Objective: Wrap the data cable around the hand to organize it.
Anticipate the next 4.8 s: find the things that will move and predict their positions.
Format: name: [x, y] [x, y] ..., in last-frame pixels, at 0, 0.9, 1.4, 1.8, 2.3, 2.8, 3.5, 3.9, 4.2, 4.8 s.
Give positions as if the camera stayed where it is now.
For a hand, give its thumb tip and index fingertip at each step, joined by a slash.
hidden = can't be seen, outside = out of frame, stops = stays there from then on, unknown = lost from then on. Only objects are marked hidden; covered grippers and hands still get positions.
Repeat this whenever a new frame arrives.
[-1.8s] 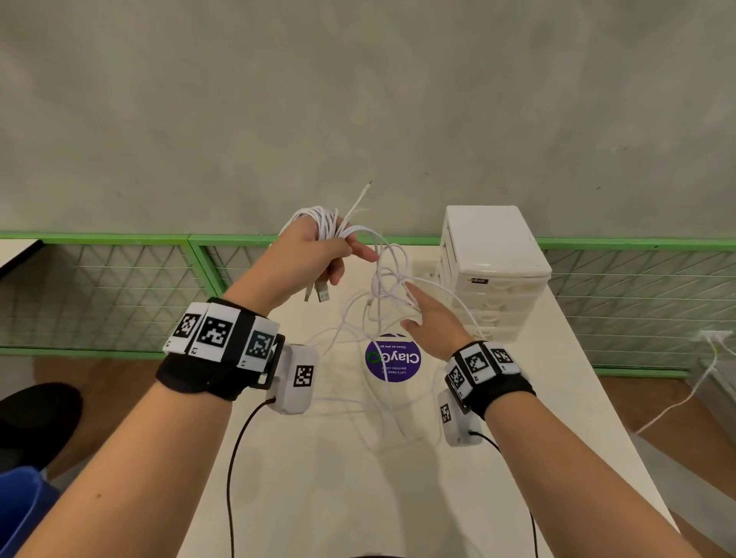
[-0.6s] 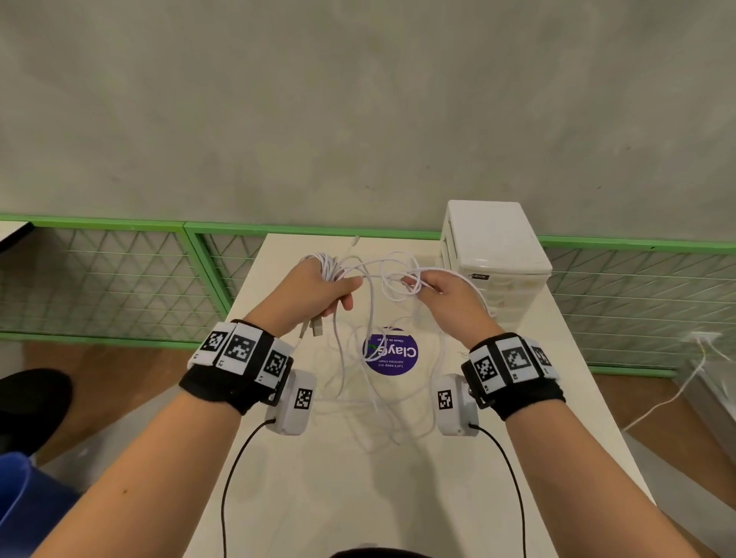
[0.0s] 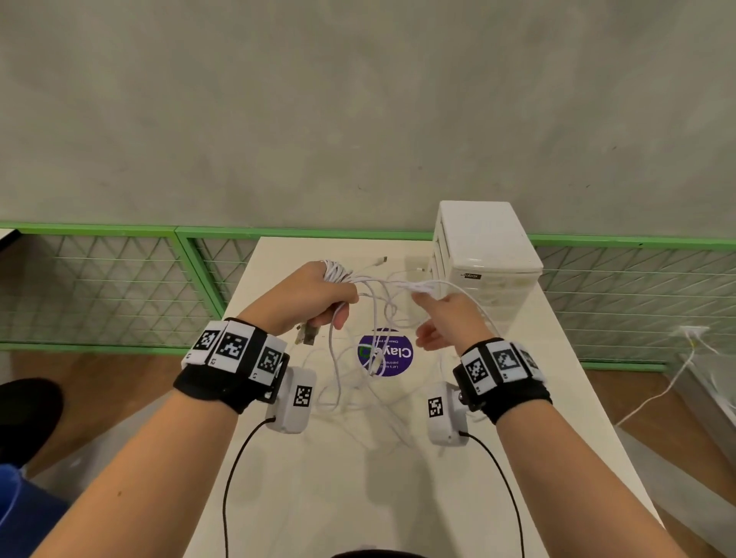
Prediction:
white data cable bunch: [370, 288] [375, 293] [332, 264] [311, 267] [299, 259] [360, 213] [350, 283] [345, 278] [344, 279] [355, 277]
left hand: [353, 297]/[338, 319] [373, 291]/[373, 316] [298, 245]/[301, 261] [269, 235]/[272, 244] [282, 217]/[289, 225] [338, 174]/[349, 195] [377, 294]/[354, 294] [360, 290]/[347, 302] [338, 279]/[326, 296] [353, 272]/[346, 294]
right hand: [413, 295]/[419, 316] [370, 306]/[362, 300] [421, 305]/[412, 290] [501, 346]/[498, 323] [494, 370]/[487, 362] [390, 285]/[400, 275] [392, 278]/[387, 287] [378, 285]/[382, 279] [414, 276]/[405, 292] [375, 292]/[375, 303]

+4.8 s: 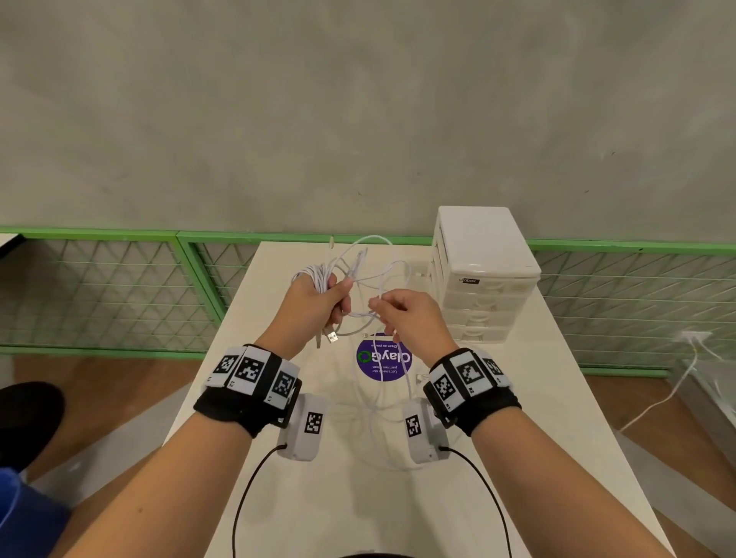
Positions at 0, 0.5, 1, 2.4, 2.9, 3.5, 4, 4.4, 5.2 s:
white data cable bunch: [352, 282] [340, 290] [348, 279] [319, 292] [322, 296] [324, 289] [308, 279] [298, 277] [345, 256]
left hand: [350, 277]/[342, 299] [329, 274]/[329, 300] [343, 266]/[326, 284] [315, 274]/[295, 291] [313, 274]/[293, 300] [310, 264]/[291, 298] [290, 251]/[280, 281] [266, 247]/[259, 277] [333, 221]/[311, 265]
right hand: [372, 297]/[372, 308] [390, 294]/[399, 297] [416, 317]/[405, 303] [401, 332]/[400, 322] [449, 345]/[464, 349] [397, 318]/[394, 322] [425, 321]/[427, 296] [411, 320]/[403, 312] [380, 289]/[369, 287]

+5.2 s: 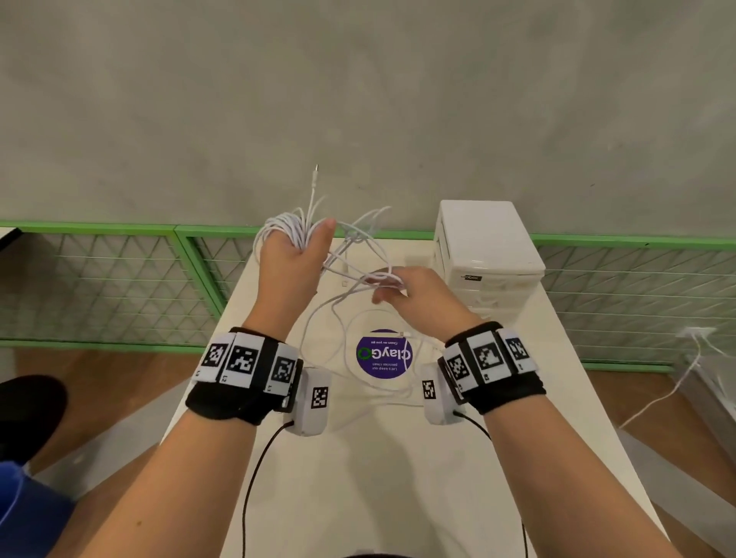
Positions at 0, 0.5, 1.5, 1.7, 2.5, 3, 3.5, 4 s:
white data cable bunch: [343, 253] [271, 257] [290, 274] [302, 278] [283, 292] [258, 284] [314, 292] [335, 299]
left hand: [330, 217]/[308, 263] [243, 221]/[237, 258] [264, 231]/[265, 266] [277, 242]/[275, 272] [257, 259]/[251, 285] [227, 255]/[226, 286] [294, 267]/[291, 298] [322, 283]/[311, 318]
right hand: [379, 288]/[368, 285] [472, 320]/[475, 320] [452, 351]/[449, 365] [455, 351]/[465, 323] [473, 346]/[469, 356] [506, 387]/[502, 387] [356, 299]/[353, 288] [428, 281]/[424, 274]

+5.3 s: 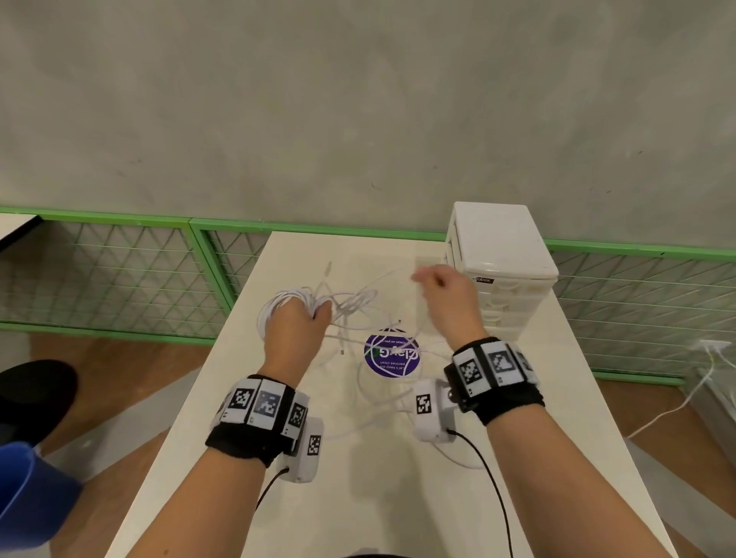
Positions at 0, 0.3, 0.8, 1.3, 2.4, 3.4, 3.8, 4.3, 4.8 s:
white data cable bunch: [340, 308] [323, 319] [349, 309] [292, 295] [325, 286] [340, 295] [323, 298] [351, 306] [339, 307]
left hand: [326, 300]/[306, 324] [298, 296]/[291, 323] [334, 291]/[318, 318] [263, 279]/[262, 306] [309, 269]/[299, 301] [329, 273]/[312, 298] [301, 277]/[287, 304] [339, 283]/[321, 307] [330, 287]/[334, 323]
right hand: [423, 272]/[409, 275] [504, 328]/[498, 332] [408, 294]/[403, 270] [476, 306]/[466, 305] [436, 318]/[444, 271] [409, 303]/[414, 276] [421, 323]/[414, 326] [461, 337]/[488, 303] [476, 338]/[468, 343]

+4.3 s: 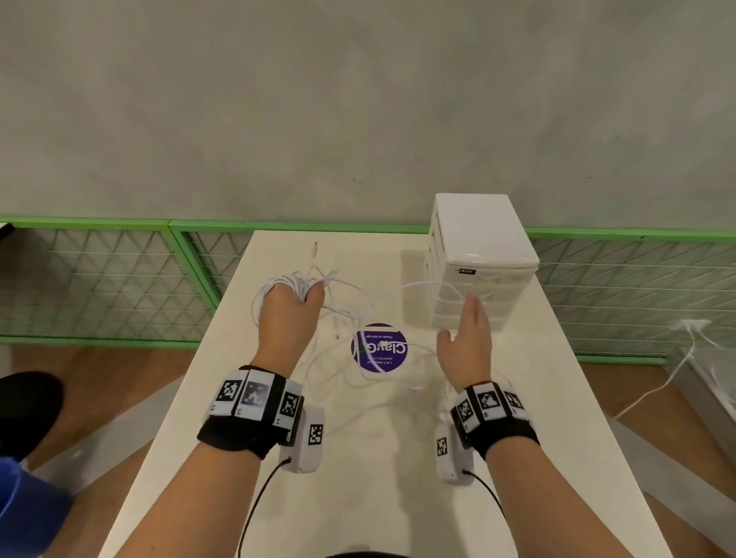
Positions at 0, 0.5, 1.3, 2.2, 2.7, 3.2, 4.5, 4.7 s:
white data cable bunch: [331, 304] [321, 305] [337, 291] [345, 278] [328, 285] [338, 276] [332, 286] [327, 286]
left hand: [318, 280]/[300, 306] [309, 285]/[315, 321] [351, 283]/[323, 311] [363, 293]/[351, 299] [320, 276]/[303, 293] [330, 265]/[310, 284] [327, 276]/[330, 295] [336, 287]/[323, 297]
right hand: [445, 328]/[470, 293] [460, 329]/[452, 334] [345, 302]/[350, 297] [374, 257]/[362, 241] [414, 291]/[445, 304] [380, 304]/[375, 297] [361, 257]/[376, 297] [332, 287]/[349, 317]

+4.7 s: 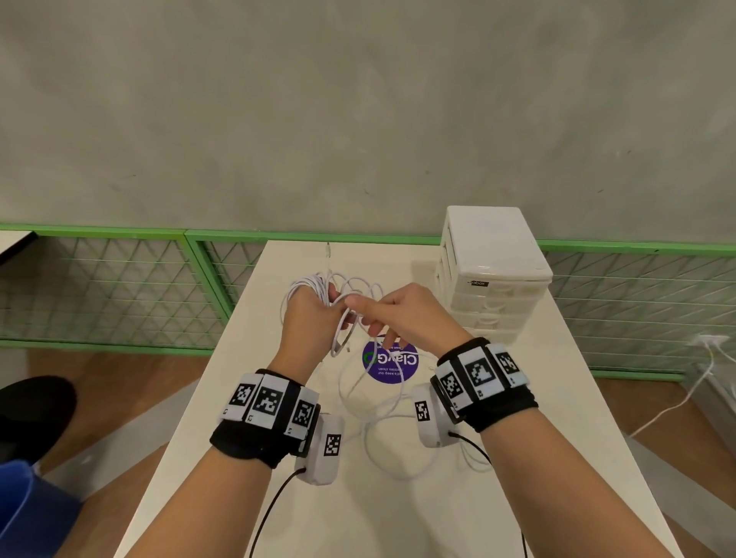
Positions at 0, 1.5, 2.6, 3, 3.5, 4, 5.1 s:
white data cable bunch: [343, 297] [339, 310] [328, 313] [317, 310] [321, 309] [332, 310] [314, 306]
left hand: [351, 298]/[339, 307] [336, 295]/[331, 320] [319, 295]/[321, 320] [298, 283]/[303, 307] [305, 286]/[310, 309] [317, 285]/[323, 309] [294, 276]/[300, 299]
right hand: [349, 298]/[364, 328] [385, 307]/[379, 318] [416, 329]/[410, 332] [475, 365]/[473, 345] [401, 311]/[397, 317] [435, 309]/[435, 301] [444, 318]/[440, 300]

